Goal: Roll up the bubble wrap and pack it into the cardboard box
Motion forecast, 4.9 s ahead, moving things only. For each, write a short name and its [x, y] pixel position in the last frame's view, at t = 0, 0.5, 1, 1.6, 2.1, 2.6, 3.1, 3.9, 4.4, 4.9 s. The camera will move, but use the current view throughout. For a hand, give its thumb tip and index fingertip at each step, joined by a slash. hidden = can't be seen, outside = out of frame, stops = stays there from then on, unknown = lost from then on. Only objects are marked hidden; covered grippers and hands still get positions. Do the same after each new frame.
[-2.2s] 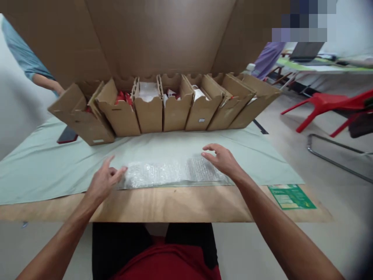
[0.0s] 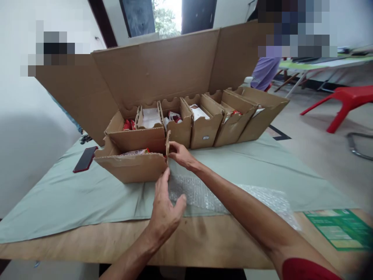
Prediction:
clear bubble wrap sheet: [230, 202] [230, 202] [235, 213] [181, 216] [178, 217] [178, 221] [180, 228] [176, 230] [175, 219] [173, 218]
left hand: [181, 194]/[171, 169] [129, 181]/[119, 171] [131, 177]/[123, 171] [118, 224]/[121, 211] [155, 233]/[155, 220] [158, 236]/[158, 230] [172, 235]/[171, 214] [129, 218]/[119, 196] [127, 206]/[119, 189] [156, 221]/[155, 201]
right hand: [168, 155]/[161, 145] [177, 168]/[175, 156] [201, 206]/[198, 204] [176, 198]/[170, 193] [199, 216]/[195, 218] [197, 215]/[196, 223] [189, 205]/[192, 214] [220, 193]/[217, 179] [220, 192]/[221, 177] [186, 218]/[183, 196]

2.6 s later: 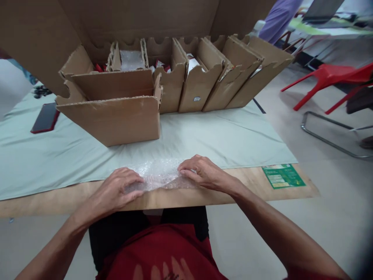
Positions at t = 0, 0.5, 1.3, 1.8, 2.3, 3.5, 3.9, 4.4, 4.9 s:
clear bubble wrap sheet: [163, 175] [165, 180] [161, 182] [161, 174] [159, 174] [161, 197] [163, 179] [165, 169] [163, 166]
left hand: [143, 188]/[144, 184] [157, 187]/[157, 170] [113, 176]/[100, 157] [111, 166]/[99, 150] [142, 178]/[141, 161] [110, 203]/[115, 196] [116, 185]/[114, 188] [118, 177]/[112, 175] [116, 177]/[107, 183]
right hand: [182, 170]/[179, 177] [175, 162]/[177, 170] [205, 152]/[203, 140] [204, 152]/[207, 139] [171, 174]/[169, 156] [219, 209]/[217, 191] [215, 180]/[212, 175] [211, 172]/[213, 173] [209, 170]/[213, 170]

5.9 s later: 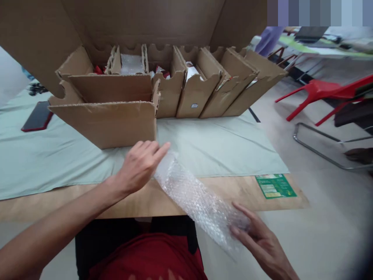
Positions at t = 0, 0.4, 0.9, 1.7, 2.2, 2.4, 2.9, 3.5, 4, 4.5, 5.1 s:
clear bubble wrap sheet: [198, 202] [193, 194] [190, 166] [192, 162] [191, 162] [194, 170] [194, 169] [194, 165] [181, 191] [175, 195] [172, 186]
left hand: [155, 153]/[166, 146] [195, 137]/[202, 131] [179, 200]/[181, 173] [175, 179]/[182, 171] [182, 196]/[188, 188] [180, 191]/[186, 187] [183, 191]/[186, 180] [176, 176]/[170, 161] [182, 194]/[177, 176] [176, 210]/[182, 185] [112, 146]/[105, 116]
right hand: [233, 223]/[228, 205] [208, 246]/[196, 241] [220, 199]/[203, 184] [203, 195]/[203, 174] [199, 193]/[189, 187] [200, 189]/[193, 183] [200, 193]/[193, 185] [202, 182]/[197, 173] [200, 191]/[197, 178] [186, 193]/[187, 186] [185, 176]/[186, 177]

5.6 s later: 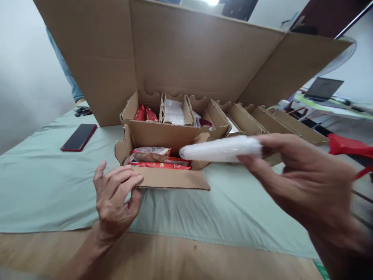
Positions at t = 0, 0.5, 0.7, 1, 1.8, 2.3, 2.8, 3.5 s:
clear bubble wrap sheet: [220, 149] [177, 151] [178, 150] [178, 150] [192, 149] [126, 174] [113, 168] [116, 122]
open cardboard box with red snack packets: [163, 157] [159, 156] [156, 155] [161, 158] [167, 161] [99, 172] [90, 170] [106, 127]
left hand: [134, 186]/[144, 181] [134, 188]/[142, 178] [127, 183]/[94, 161] [131, 169]/[123, 147] [119, 196]/[106, 166] [48, 170]/[50, 150] unknown
right hand: [240, 151]/[239, 146] [184, 148]/[184, 152] [192, 146]/[191, 144] [201, 174]/[201, 154] [208, 194]/[204, 172] [128, 258]/[132, 209] [121, 196]/[121, 167] [123, 176]/[126, 153]

